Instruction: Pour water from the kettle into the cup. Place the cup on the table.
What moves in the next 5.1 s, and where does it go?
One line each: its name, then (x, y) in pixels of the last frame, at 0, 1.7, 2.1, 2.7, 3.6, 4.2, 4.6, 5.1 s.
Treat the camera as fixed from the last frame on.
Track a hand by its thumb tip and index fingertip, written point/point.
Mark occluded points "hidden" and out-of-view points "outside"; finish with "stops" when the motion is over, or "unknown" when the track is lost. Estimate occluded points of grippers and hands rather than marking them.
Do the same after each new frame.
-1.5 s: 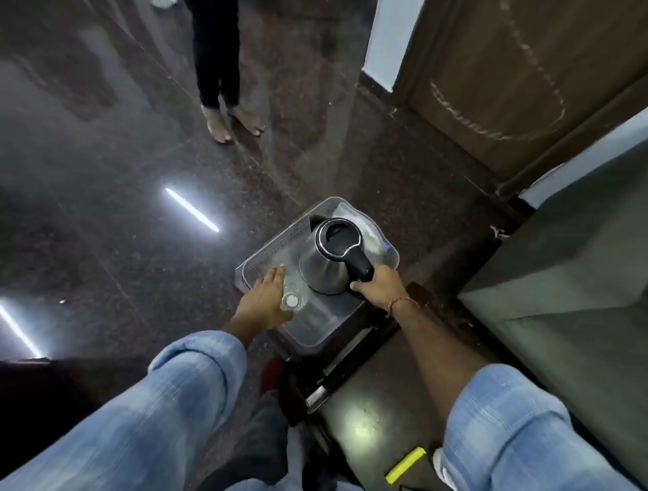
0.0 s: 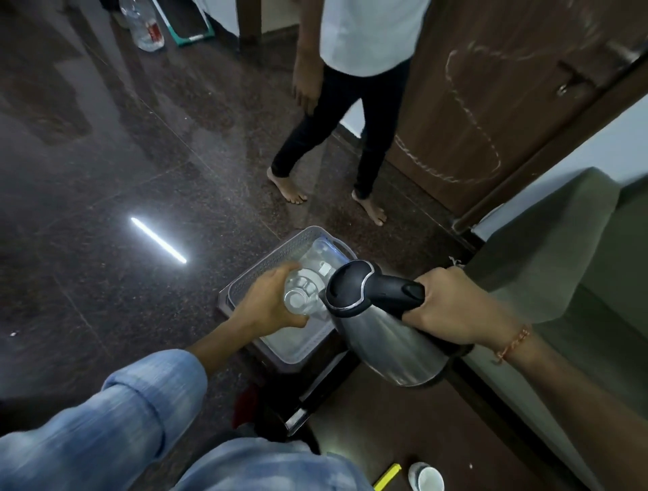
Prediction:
steel electric kettle: (385, 328) hidden hidden (390, 306) (334, 308) (290, 297) (293, 296) (285, 298)
clear drinking glass: (303, 292) (294, 300) (293, 300) (288, 299) (257, 296) (229, 313) (256, 328) (393, 396)
left hand: (309, 322)/(301, 267) (300, 329)/(290, 274) (298, 329)/(288, 275) (296, 325)/(283, 272) (266, 323)/(256, 273) (238, 340)/(229, 290) (260, 361)/(265, 308) (380, 432)/(411, 384)

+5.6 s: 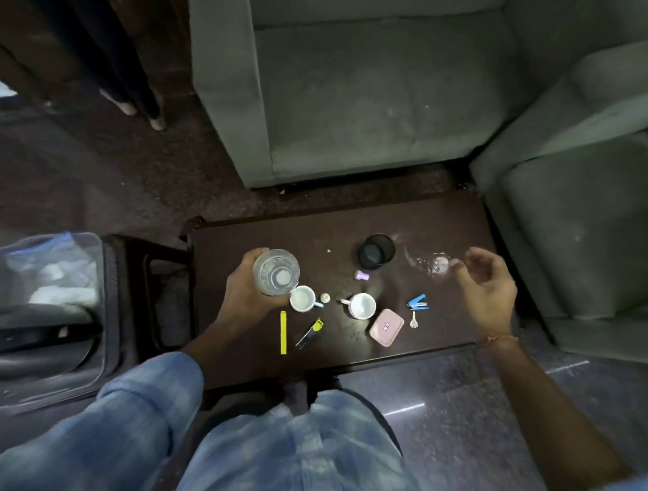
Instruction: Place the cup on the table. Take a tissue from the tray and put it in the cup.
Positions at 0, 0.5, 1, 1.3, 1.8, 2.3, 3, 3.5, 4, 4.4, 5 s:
clear drinking glass: (276, 272) (313, 260) (322, 253) stops
clear zip bag with blue seal: (53, 271) (53, 271) (53, 271) (53, 271) (53, 271) (53, 271) (53, 271) (58, 268) (43, 280) (35, 268) (79, 235)
white tissue: (61, 296) (61, 296) (61, 296) (61, 296) (61, 296) (61, 296) (61, 296) (61, 296) (23, 300) (5, 285) (75, 272)
left hand: (295, 299)/(274, 255) (322, 282)/(312, 247) (328, 274)/(320, 243) (330, 274)/(319, 241) (293, 266)/(247, 211) (104, 282)/(11, 234) outside outside outside outside (17, 238)/(15, 215)
right hand: (454, 259)/(467, 250) (437, 260)/(455, 248) (433, 304)/(448, 291) (431, 298)/(442, 282) (414, 242)/(426, 221) (264, 184)/(277, 152) outside (25, 261)/(25, 247) (4, 255)/(9, 257) outside (37, 259)/(35, 256)

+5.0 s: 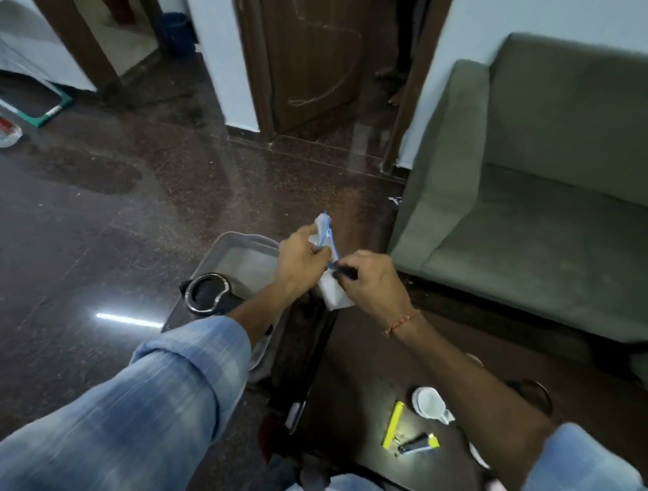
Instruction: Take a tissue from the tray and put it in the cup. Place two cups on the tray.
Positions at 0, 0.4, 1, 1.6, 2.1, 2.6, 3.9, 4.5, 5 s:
clear zip bag with blue seal: (328, 261) (462, 365) (482, 422) (533, 454) (528, 472) (510, 449) (438, 389) (469, 401) (522, 419)
white tissue: (334, 292) hidden hidden hidden hidden (510, 431) (550, 404) (540, 399) (556, 405)
left hand: (322, 252)/(323, 235) (458, 343)/(455, 354) (489, 402)/(494, 390) outside/(567, 483) (506, 377)/(496, 367) (466, 360)/(467, 378) (402, 345)/(401, 368) (429, 355)/(433, 375) (501, 339)/(509, 365)
right hand: (337, 275)/(334, 272) (476, 375)/(460, 355) (482, 427)/(475, 409) outside unknown

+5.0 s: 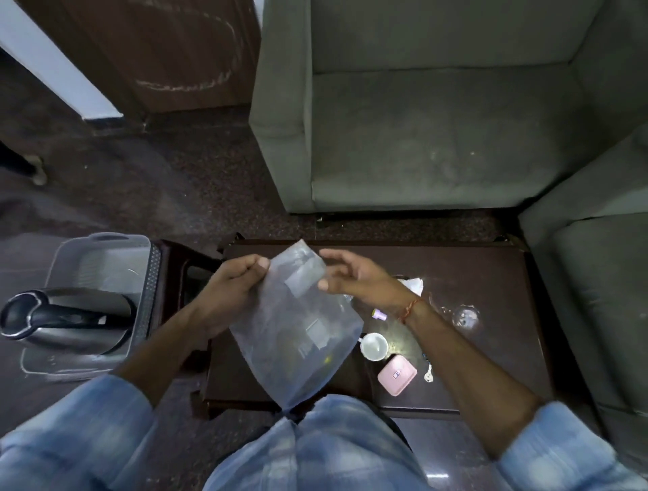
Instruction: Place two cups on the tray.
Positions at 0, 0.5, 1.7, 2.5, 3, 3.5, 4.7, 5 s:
clear zip bag with blue seal: (297, 324) (307, 308) (421, 308) (516, 332) (475, 318) (470, 319) stops
small white cup: (374, 346) (374, 346) (374, 346) (374, 346) (374, 346) (374, 346) (367, 339) (347, 331)
left hand: (266, 259)/(271, 281) (251, 312)/(259, 301) (373, 276)/(383, 260) (400, 319)/(414, 316) (369, 347)/(384, 345) (350, 344)/(357, 334) (316, 339)/(321, 315) (301, 343)/(303, 310)
right hand: (319, 289)/(317, 262) (327, 298)/(327, 290) (445, 344)/(444, 326) (519, 364)/(518, 362) (483, 334)/(477, 340) (422, 341)/(430, 335) (360, 354)/(375, 330) (340, 351)/(354, 321)

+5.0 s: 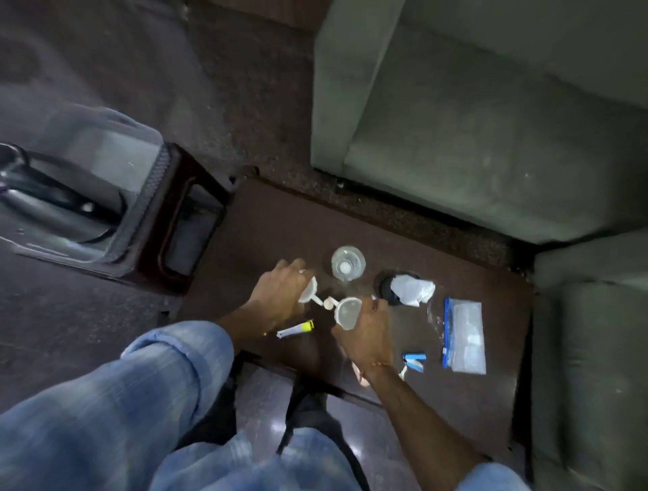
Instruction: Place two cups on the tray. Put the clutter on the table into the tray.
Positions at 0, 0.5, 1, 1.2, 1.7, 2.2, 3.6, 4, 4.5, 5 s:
small white cup: (307, 290) (153, 229) outside outside (49, 109) (101, 148) (106, 142) stops
small white cup: (348, 313) (238, 266) (86, 141) (61, 114) (88, 109) (128, 146) (129, 155) stops
left hand: (297, 308)/(309, 275) (132, 256)/(144, 213) outside outside (25, 114)/(34, 84) (79, 151)/(91, 128) (133, 128)/(145, 109) (295, 279)/(313, 252) (371, 341)/(390, 327) (438, 337)/(455, 324)
right hand: (334, 330)/(357, 305) (213, 281)/(248, 258) (52, 154)/(91, 126) (31, 129)/(71, 96) (68, 125)/(100, 100) (115, 154)/(139, 137) (233, 239)/(276, 218) (375, 403)/(432, 385) (438, 436)/(496, 433) (509, 416)/(543, 421)

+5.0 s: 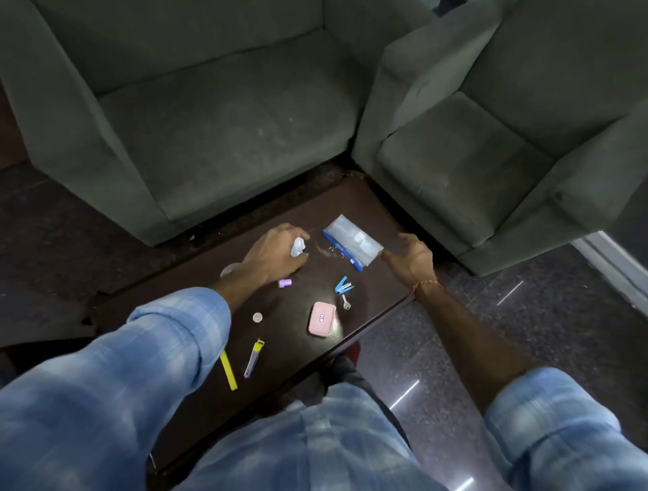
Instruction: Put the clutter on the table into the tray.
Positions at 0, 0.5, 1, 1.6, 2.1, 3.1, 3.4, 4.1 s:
clear zip bag with blue seal: (352, 242) (359, 234) (355, 247) (372, 191) (174, 267) outside outside outside
left hand: (305, 256)/(308, 239) (346, 225)/(342, 218) (339, 233)/(334, 217) (340, 190)/(343, 185) (110, 293)/(99, 282) outside outside outside
right hand: (382, 252)/(400, 237) (385, 240)/(393, 234) (381, 247)/(381, 243) (401, 192)/(403, 194) (220, 259)/(221, 259) outside outside outside

